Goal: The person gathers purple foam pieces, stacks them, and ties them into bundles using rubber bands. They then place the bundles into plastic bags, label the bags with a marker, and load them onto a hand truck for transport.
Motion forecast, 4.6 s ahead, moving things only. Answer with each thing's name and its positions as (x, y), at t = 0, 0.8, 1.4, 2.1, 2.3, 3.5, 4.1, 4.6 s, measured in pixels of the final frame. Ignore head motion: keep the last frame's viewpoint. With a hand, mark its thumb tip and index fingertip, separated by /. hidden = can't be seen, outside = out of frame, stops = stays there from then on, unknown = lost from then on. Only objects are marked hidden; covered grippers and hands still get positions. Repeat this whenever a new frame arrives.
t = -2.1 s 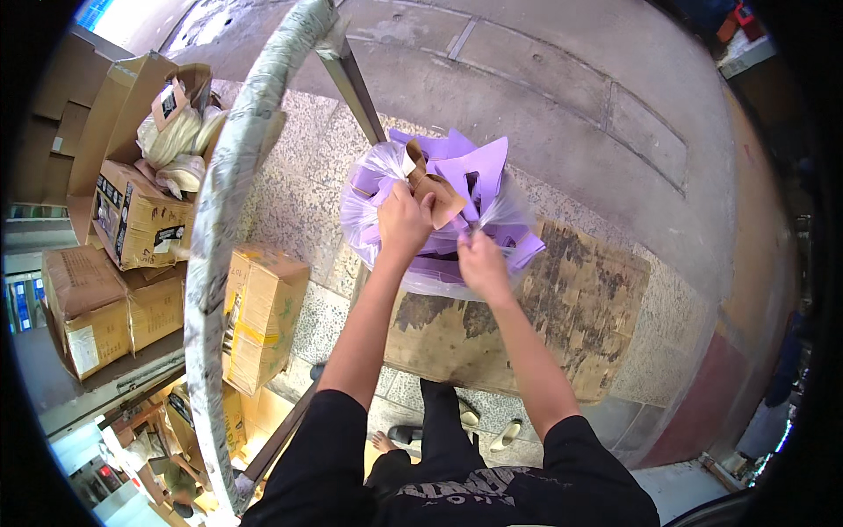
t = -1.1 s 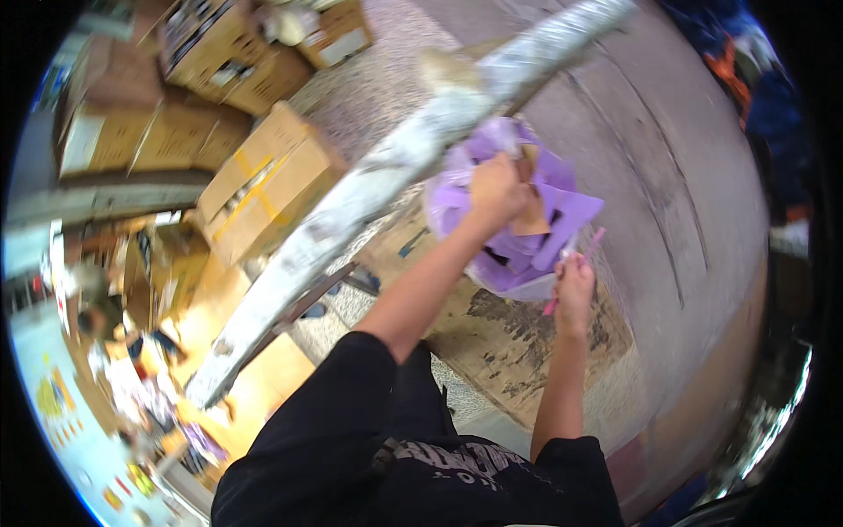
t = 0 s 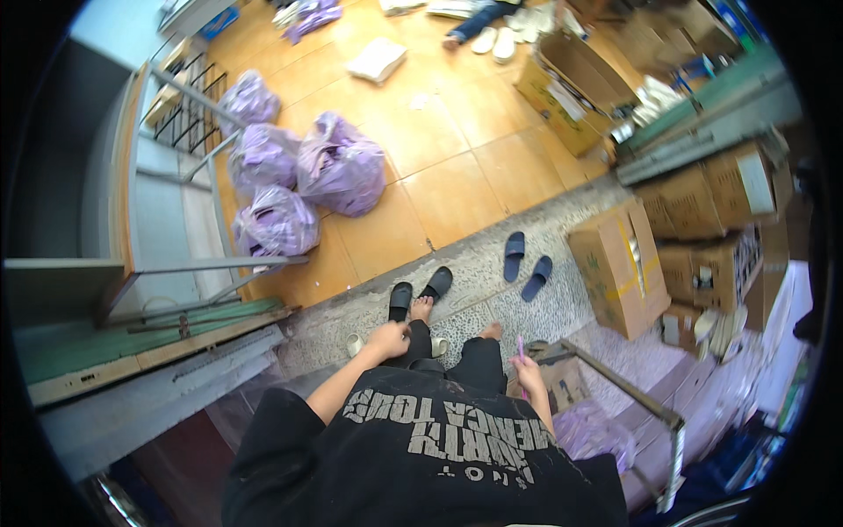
pink marker pen: (522, 358) (404, 161) (368, 170) (367, 170) (367, 172) (389, 205) (388, 181) (384, 176)
left hand: (405, 338)/(407, 333) (332, 195)/(328, 196) (305, 137)/(307, 133) (305, 134)/(307, 138) (305, 133)/(301, 123) (353, 211)/(352, 214) (358, 184)/(347, 187) (338, 147)/(334, 154)
right hand: (514, 360)/(510, 361) (403, 167)/(406, 170) (368, 171)/(365, 165) (369, 171)/(367, 168) (367, 174)/(366, 169) (387, 209)/(401, 208) (388, 178)/(397, 180) (367, 184)/(368, 182)

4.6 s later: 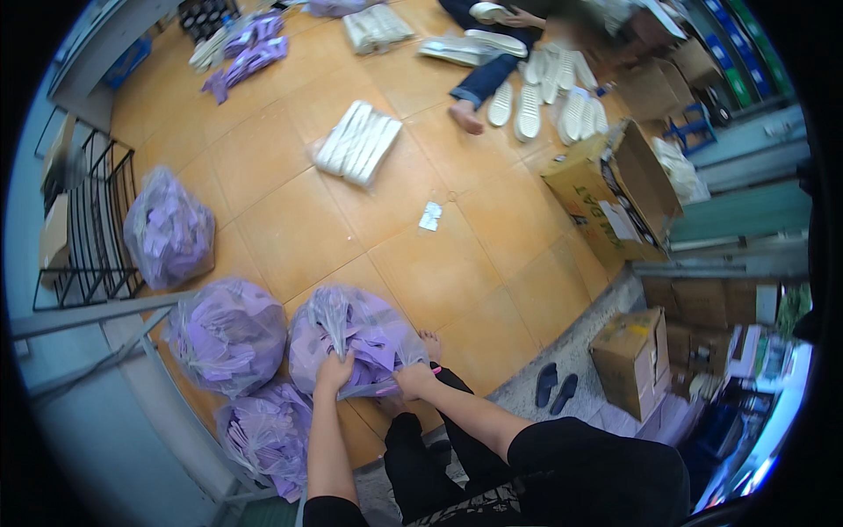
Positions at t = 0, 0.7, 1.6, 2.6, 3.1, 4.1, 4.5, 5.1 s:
open clear bag of purple foam pieces: (353, 340) (469, 444) (604, 514) (594, 506) stops
knotted clear bag of purple foam pieces: (227, 335) (227, 335) (227, 335) (227, 335) (227, 335) (222, 335) (236, 338) (400, 347)
pink marker pen: (424, 373) (491, 512) outside outside (506, 489) (195, 361) hidden hidden
left hand: (353, 351)/(342, 351) (417, 489)/(396, 497) (640, 509)/(634, 505) outside outside (280, 460)/(274, 460) (288, 473)/(285, 471) (270, 459)/(270, 457)
right hand: (406, 391)/(402, 382) (493, 520)/(493, 513) outside outside (500, 502)/(507, 499) (204, 368)/(197, 347) (249, 381)/(252, 378) (428, 403)/(427, 397)

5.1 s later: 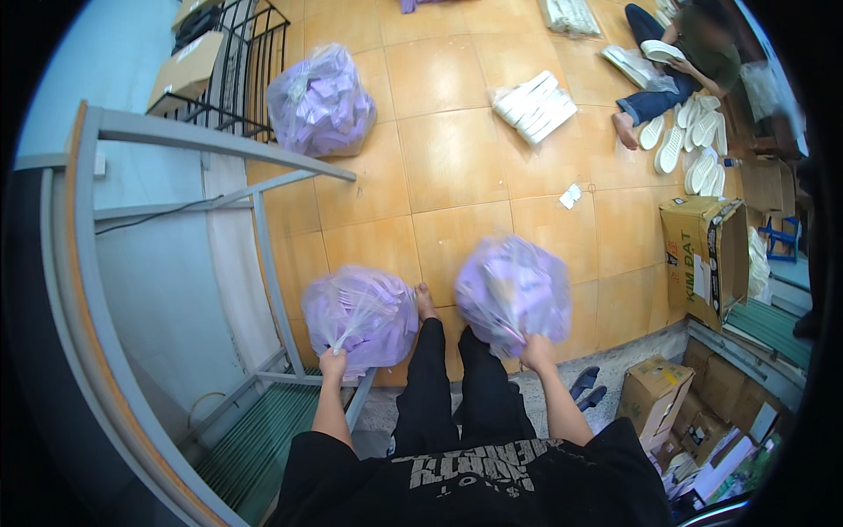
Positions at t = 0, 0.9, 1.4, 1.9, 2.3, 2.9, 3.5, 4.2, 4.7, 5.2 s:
knotted clear bag of purple foam pieces: (512, 292) (494, 481) (443, 482) (457, 489) (491, 500) (530, 508) (508, 485) outside outside outside
clear bag of stacked purple foam pieces: (361, 318) (463, 297) (577, 346) (601, 380) (585, 353) (555, 394) (554, 396) (558, 410) (552, 452) (539, 479)
left hand: (343, 350)/(341, 349) (445, 340)/(444, 321) (590, 367)/(591, 353) (613, 394)/(614, 382) (579, 395)/(580, 380) (554, 427)/(545, 416) (553, 431)/(556, 414) (563, 447)/(567, 430) (549, 496)/(554, 485) (541, 515)/(544, 507)
right hand: (524, 348)/(523, 342) (479, 515)/(478, 508) (420, 509)/(417, 503) (459, 515)/(456, 512) (535, 494)/(532, 491) (552, 516)/(548, 512) (490, 516)/(484, 511) outside outside outside

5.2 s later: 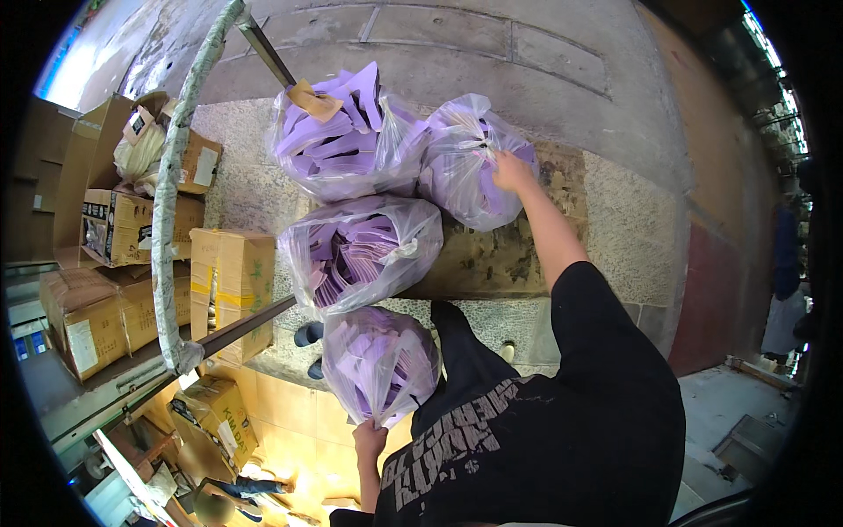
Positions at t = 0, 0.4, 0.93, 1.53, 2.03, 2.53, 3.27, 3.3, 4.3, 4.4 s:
clear bag of stacked purple foam pieces: (379, 362) (378, 377) (411, 347) (459, 311) (539, 259) (547, 246) (547, 250) (547, 251) stops
pink marker pen: (493, 166) (478, 152) (497, 223) (517, 324) (572, 226) (579, 239) (588, 257) (583, 260) (432, 301) (400, 286)
left hand: (384, 429)/(379, 421) (402, 440)/(393, 433) (436, 418)/(427, 415) (525, 360)/(507, 366) (581, 280)/(578, 287) (581, 262)/(579, 255) (230, 320)/(218, 280) (177, 322)/(157, 285) (194, 285)/(188, 292) (197, 289)/(191, 296)
right hand: (496, 173)/(498, 155) (489, 166)/(492, 161) (494, 174)/(494, 163) (519, 339)/(519, 323) (558, 236)/(568, 236) (592, 261)/(593, 247) (581, 262)/(592, 250) (576, 264)/(586, 252) (427, 307)/(423, 310) (390, 295)/(384, 301)

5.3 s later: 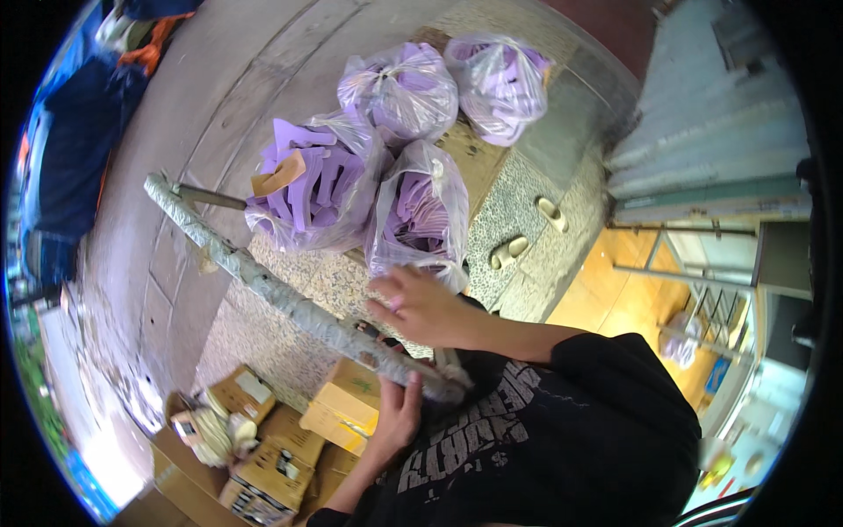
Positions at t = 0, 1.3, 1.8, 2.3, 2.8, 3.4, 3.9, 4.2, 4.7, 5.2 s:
clear bag of purple foam pieces with brown paper: (316, 182) (316, 176) (316, 179) (320, 188) (314, 174) (296, 205) (290, 180) (300, 175) stops
open clear bag of purple foam pieces: (419, 217) (421, 217) (418, 219) (431, 210) (453, 190) (444, 211) (436, 194) (443, 188) (428, 194) (433, 198)
knotted clear bag of purple foam pieces: (398, 92) (400, 87) (394, 84) (394, 75) (383, 60) (366, 38) (367, 26) (376, 29) (366, 31) (372, 34)
clear bag of stacked purple foam pieces: (499, 84) (404, 70) (356, 110) (361, 173) (344, 179) (279, 206) (237, 46) (297, 31) (234, 99) (260, 103)
wooden platform hand truck with wrapped handle: (441, 148) (347, 141) (322, 177) (330, 225) (293, 313) (271, 314) (237, 228) (269, 191) (237, 231) (261, 226)
pink marker pen: (393, 304) (443, 370) (460, 375) (464, 367) (574, 377) (559, 426) (587, 384) (572, 357) (550, 382) (522, 382)
left hand: (412, 369)/(406, 352) (204, 207)/(201, 205) (204, 216)/(201, 217) (217, 227)/(213, 224) (176, 228)/(175, 215) (138, 276)/(140, 271) (131, 244)/(134, 245) (149, 238)/(150, 243) (144, 249)/(147, 250) (163, 239)/(164, 239)
right hand: (376, 305)/(378, 289) (446, 353)/(445, 359) (459, 366)/(458, 367) (462, 357)/(464, 358) (571, 369)/(575, 356) (559, 410)/(558, 409) (596, 374)/(587, 370) (575, 346)/(576, 345) (555, 370)/(553, 368) (523, 369)/(520, 376)

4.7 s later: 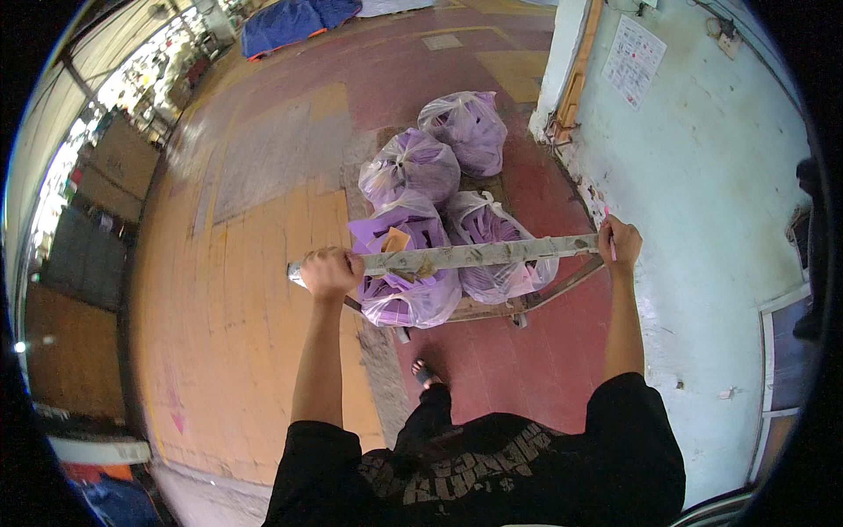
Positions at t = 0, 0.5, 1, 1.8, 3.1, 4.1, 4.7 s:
clear bag of purple foam pieces with brown paper: (406, 263) (406, 269) (404, 275) (435, 300) (462, 269) (485, 175) (467, 123)
open clear bag of purple foam pieces: (495, 245) (496, 254) (486, 263) (511, 293) (530, 259) (538, 174) (519, 133)
knotted clear bag of purple foam pieces: (410, 169) (413, 179) (411, 193) (457, 226) (476, 193) (494, 119) (480, 86)
clear bag of stacked purple foam pieces: (464, 132) (464, 139) (463, 152) (516, 195) (524, 164) (529, 101) (512, 76)
wooden platform hand truck with wrapped handle: (450, 198) (454, 204) (449, 216) (489, 250) (507, 219) (523, 138) (502, 105)
pink marker pen: (611, 233) (601, 245) (584, 264) (580, 305) (604, 259) (581, 183) (561, 149)
left hand: (349, 252)/(343, 261) (345, 267)/(340, 274) (342, 276)/(338, 279) (352, 291)/(347, 294) (403, 267)/(395, 275) (399, 174)/(389, 184) (382, 128)/(374, 136)
right hand: (607, 224)/(606, 225) (596, 239)/(597, 241) (581, 257)/(582, 261) (575, 301)/(580, 303) (602, 254)/(602, 252) (579, 176)/(582, 179) (555, 146)/(560, 150)

